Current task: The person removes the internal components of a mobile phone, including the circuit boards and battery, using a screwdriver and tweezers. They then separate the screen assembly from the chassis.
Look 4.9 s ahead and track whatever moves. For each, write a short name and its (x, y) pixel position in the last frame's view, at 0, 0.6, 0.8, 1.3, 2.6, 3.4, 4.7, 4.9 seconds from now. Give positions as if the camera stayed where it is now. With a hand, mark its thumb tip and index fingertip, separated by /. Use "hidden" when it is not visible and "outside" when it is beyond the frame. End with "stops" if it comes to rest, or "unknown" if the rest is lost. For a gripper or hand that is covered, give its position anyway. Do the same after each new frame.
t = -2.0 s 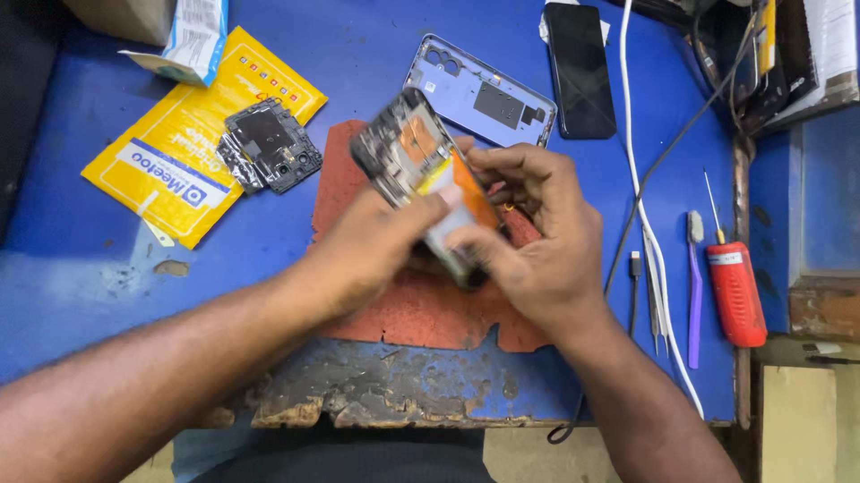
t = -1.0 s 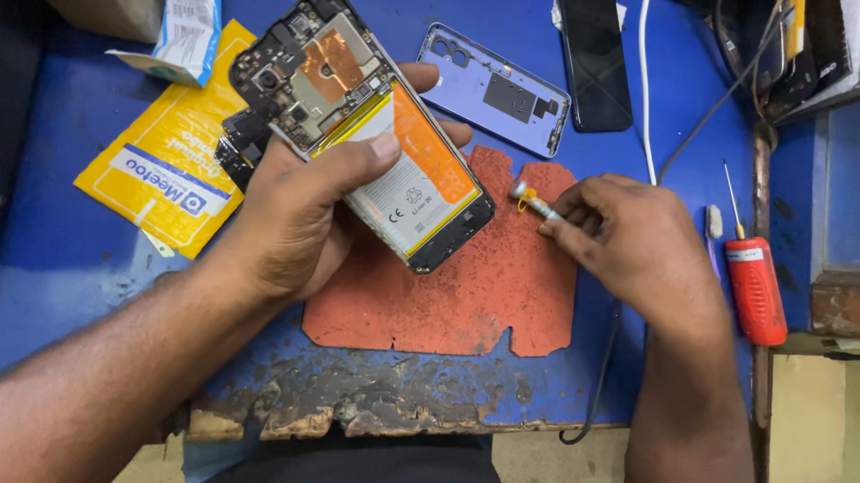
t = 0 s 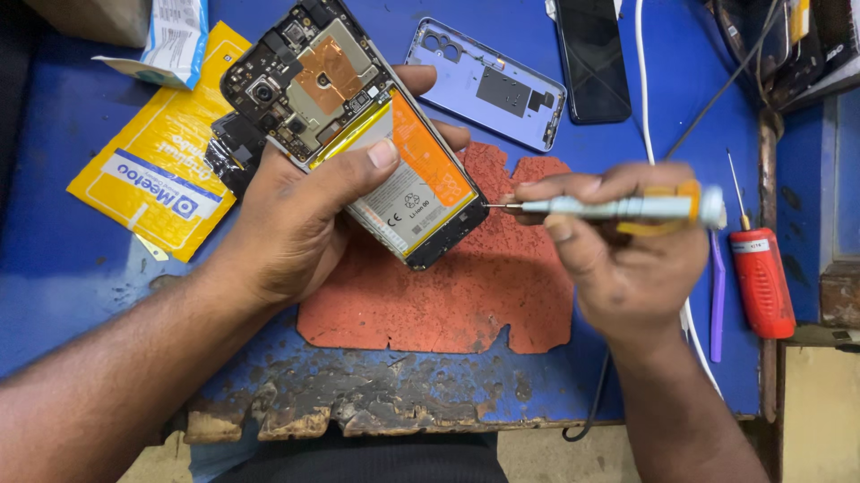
opened phone chassis: (356, 131) (358, 130) (357, 130) (357, 137) (378, 154) (343, 120) (301, 84) (317, 106)
light blue precision screwdriver: (615, 207) (611, 183) (610, 201) (578, 169) (542, 177) (569, 184) (577, 163) (558, 174)
small black speaker module: (449, 236) (452, 230) (452, 230) (444, 243) (442, 259) (464, 242) (531, 145) (515, 154)
phone battery with orange pull tab: (402, 178) (404, 174) (404, 174) (399, 184) (403, 191) (395, 165) (356, 123) (367, 142)
left hand: (388, 150)/(414, 78) (390, 147)/(414, 75) (391, 148)/(415, 75) (393, 150)/(414, 82) (389, 144)/(426, 97) (378, 133)/(373, 64) (336, 90)/(326, 13) (329, 102)/(346, 30)
right hand: (560, 211)/(602, 189) (567, 188)/(599, 170) (561, 199)/(601, 184) (558, 181)/(571, 157) (550, 181)/(532, 174) (507, 202)/(547, 176) (533, 156)/(540, 136) (526, 164)/(528, 149)

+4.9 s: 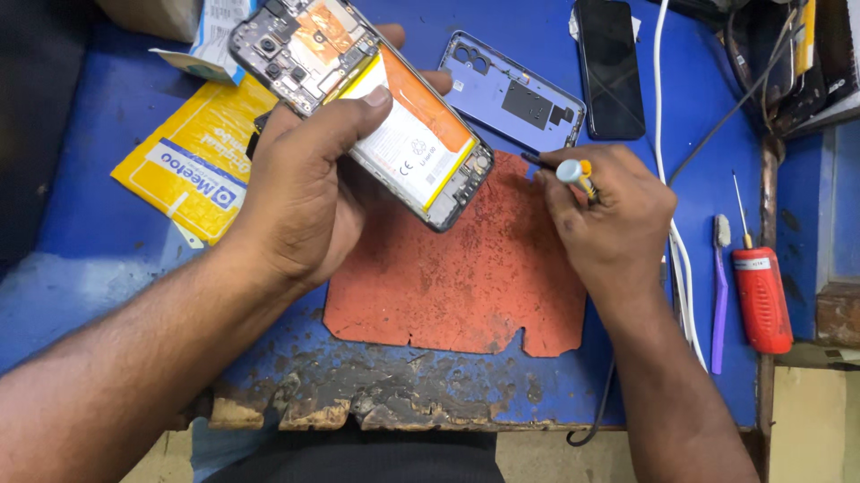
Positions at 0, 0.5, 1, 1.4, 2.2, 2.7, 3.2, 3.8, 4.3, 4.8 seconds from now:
opened phone chassis: (363, 101) (371, 96) (376, 94) (411, 182) (393, 86) (476, 164) (486, 178) (489, 188) (462, 122) (475, 131)
light blue precision screwdriver: (580, 181) (658, 177) (600, 197) (552, 211) (615, 212) (625, 210) (599, 211) (577, 212) (574, 215) (554, 216)
small black speaker module: (540, 160) (585, 180) (546, 184) (514, 204) (525, 196) stops
phone battery with orange pull tab: (407, 138) (417, 141) (419, 134) (446, 156) (430, 129) (457, 204) (465, 220) (467, 228) (472, 174) (484, 182)
left hand: (379, 97)/(395, 31) (394, 112)/(412, 33) (414, 175)/(412, 21) (446, 215)/(426, 54) (436, 153)/(435, 62) (418, 131)/(506, 181) (445, 177)/(490, 213) (454, 181)/(495, 221) (435, 149)/(485, 112) (453, 170)/(496, 121)
right hand: (549, 170)/(553, 155) (586, 186)/(612, 166) (565, 188)/(560, 173) (538, 209)/(532, 185) (566, 181)/(559, 186) (552, 192)/(555, 186) (532, 190)/(538, 174) (524, 192)/(545, 192) (497, 203)/(533, 153) (511, 196)/(532, 159)

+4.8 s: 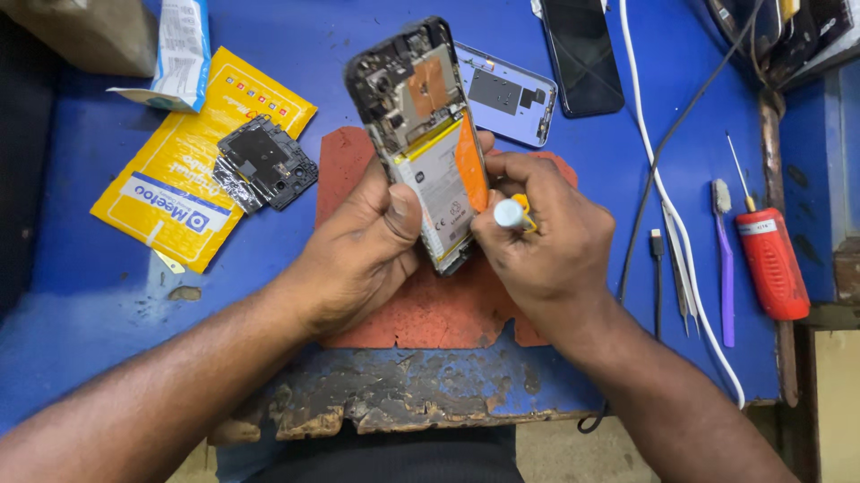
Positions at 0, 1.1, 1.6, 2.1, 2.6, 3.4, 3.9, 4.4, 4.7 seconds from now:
opened phone chassis: (427, 145) (407, 174) (437, 200) (419, 177) (426, 185) (420, 181) (430, 186) (434, 208) (439, 220)
light blue precision screwdriver: (513, 216) (560, 190) (574, 200) (541, 274) (517, 235) (571, 203) (597, 188) stops
phone battery with orange pull tab: (445, 192) (431, 211) (450, 233) (439, 213) (446, 217) (435, 214) (446, 218) (435, 248) (434, 259)
left hand: (405, 185)/(453, 131) (443, 234)/(429, 98) (461, 257)/(478, 212) (460, 239)/(452, 122) (465, 249)/(454, 125) (450, 230)/(444, 125) (446, 236)/(454, 123) (388, 160)/(473, 151) (386, 154)/(486, 172)
right hand: (480, 200)/(494, 162) (511, 193)/(503, 186) (507, 194)/(509, 191) (491, 226)/(498, 201) (484, 201)/(505, 173) (498, 219)/(511, 183) (495, 190)/(493, 194) (465, 232)/(501, 235) (467, 249)/(504, 257)

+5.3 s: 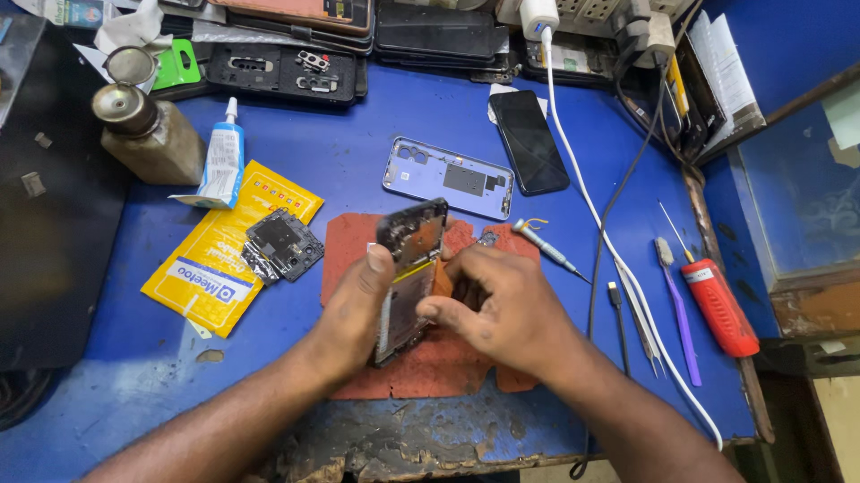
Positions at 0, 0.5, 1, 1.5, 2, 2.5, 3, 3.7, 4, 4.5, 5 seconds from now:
opened phone chassis: (410, 275) (408, 295) (416, 255) (408, 290) (403, 295) (365, 267) (363, 271) (397, 293) (394, 296) (393, 300) (390, 291)
phone battery with orange pull tab: (407, 306) (404, 330) (403, 328) (401, 325) (398, 333) (372, 302) (372, 308) (397, 325) (394, 332) (393, 336) (386, 323)
left hand: (373, 252)/(441, 258) (368, 258)/(436, 281) (389, 248)/(442, 228) (376, 252)/(442, 268) (364, 254)/(436, 276) (301, 225)/(404, 241) (281, 225)/(408, 235) (347, 248)/(429, 270) (341, 246)/(425, 274) (336, 246)/(427, 276) (348, 239)/(426, 277)
right hand: (427, 304)/(454, 294) (436, 302)/(465, 316) (431, 280)/(440, 275) (438, 297)/(453, 304) (441, 309)/(466, 322) (428, 314)/(433, 312) (433, 298)/(433, 296) (422, 319)/(443, 328) (426, 327)/(452, 349) (429, 332)/(451, 356) (411, 321)/(424, 316)

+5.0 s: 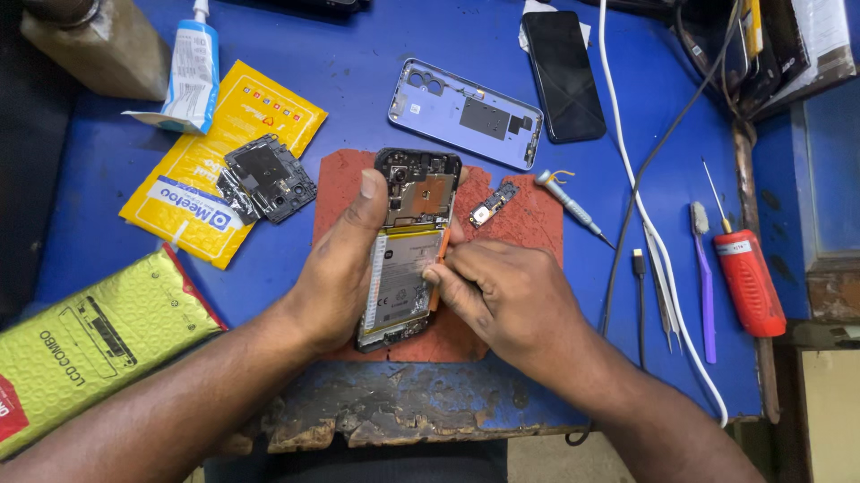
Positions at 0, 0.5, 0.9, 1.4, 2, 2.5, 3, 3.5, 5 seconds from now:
opened phone chassis: (408, 244) (410, 247) (408, 246) (413, 244) (414, 240) (423, 251) (413, 229) (397, 221) (390, 207)
phone battery with orange pull tab: (400, 280) (404, 284) (402, 287) (405, 291) (410, 293) (422, 297) (418, 275) (402, 270) (413, 304)
left hand: (365, 178)/(449, 231) (373, 183)/(454, 203) (356, 170)/(468, 188) (358, 168)/(471, 188) (367, 177)/(468, 189) (351, 279)/(467, 199) (342, 259)/(461, 185) (302, 180)/(446, 156) (340, 241)/(414, 126)
right hand: (428, 280)/(442, 275) (429, 281)/(448, 285) (436, 287)/(465, 309) (443, 296)/(457, 319) (453, 296)/(472, 323) (454, 305)/(470, 298) (457, 272)/(473, 255) (454, 283)/(451, 252) (429, 334)/(457, 347)

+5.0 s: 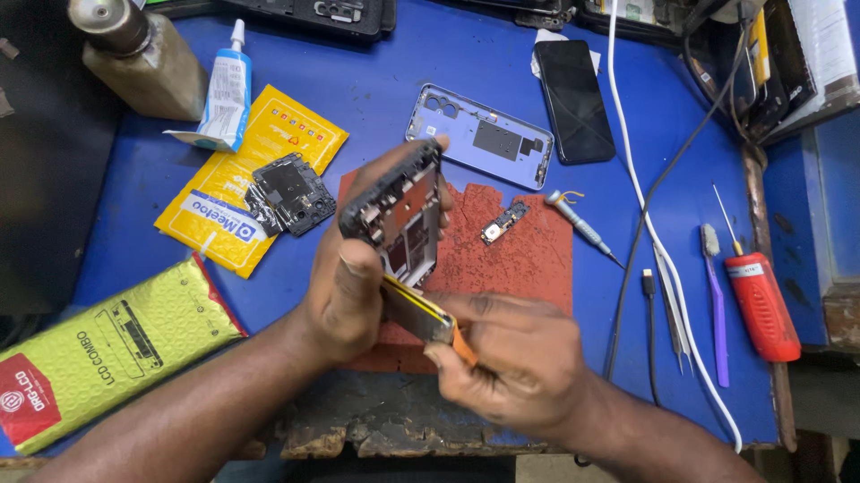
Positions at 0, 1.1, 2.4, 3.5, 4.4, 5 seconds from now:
opened phone chassis: (400, 221) (399, 244) (405, 216) (424, 308) (399, 353) (399, 353)
phone battery with orange pull tab: (421, 315) (412, 276) (425, 290) (557, 299) (440, 231) (445, 226)
left hand: (353, 254)/(424, 144) (327, 273)/(436, 166) (327, 202)/(445, 196) (452, 247)/(447, 206) (360, 205)/(450, 147) (446, 260)/(460, 159)
right hand: (435, 344)/(463, 358) (459, 261)/(469, 238) (395, 278)/(413, 273) (587, 283)/(580, 241) (421, 317)/(475, 271) (483, 270)/(477, 246)

